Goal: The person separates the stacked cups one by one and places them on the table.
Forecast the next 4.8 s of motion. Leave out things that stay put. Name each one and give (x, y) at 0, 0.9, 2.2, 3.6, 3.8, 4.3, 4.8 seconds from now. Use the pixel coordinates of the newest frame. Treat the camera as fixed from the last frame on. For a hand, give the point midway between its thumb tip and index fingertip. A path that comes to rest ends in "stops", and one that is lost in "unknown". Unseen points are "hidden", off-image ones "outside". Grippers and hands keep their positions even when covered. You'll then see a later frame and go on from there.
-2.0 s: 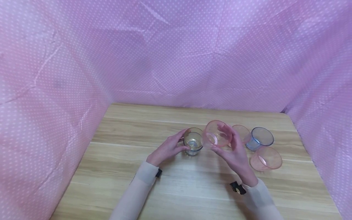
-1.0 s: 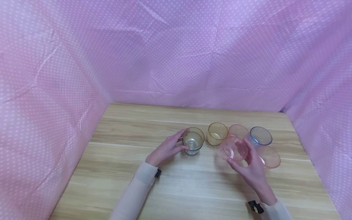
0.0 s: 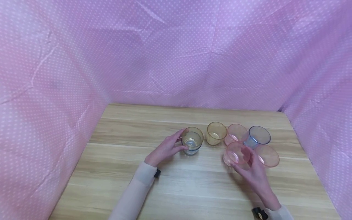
right hand: (238, 157) (241, 158) (230, 143) (195, 140) stops

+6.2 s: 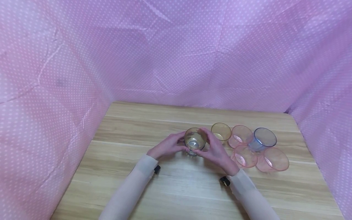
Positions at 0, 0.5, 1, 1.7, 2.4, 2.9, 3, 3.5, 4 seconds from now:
yellow translucent cup: (195, 140) (196, 139) (196, 139) (200, 138) (209, 140) (218, 144) (218, 145) (222, 150) (221, 154)
right hand: (196, 142) (196, 142) (196, 141) (200, 140) (209, 143) (217, 147) (218, 147) (223, 152) (222, 157)

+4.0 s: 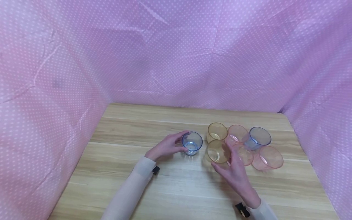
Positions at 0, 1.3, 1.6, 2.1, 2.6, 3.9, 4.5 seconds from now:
blue translucent cup: (192, 144) (192, 144) (192, 144) (192, 144) (192, 144) (193, 138) (196, 133)
right hand: (218, 155) (217, 156) (219, 156) (221, 156) (220, 153) (218, 138) (218, 138)

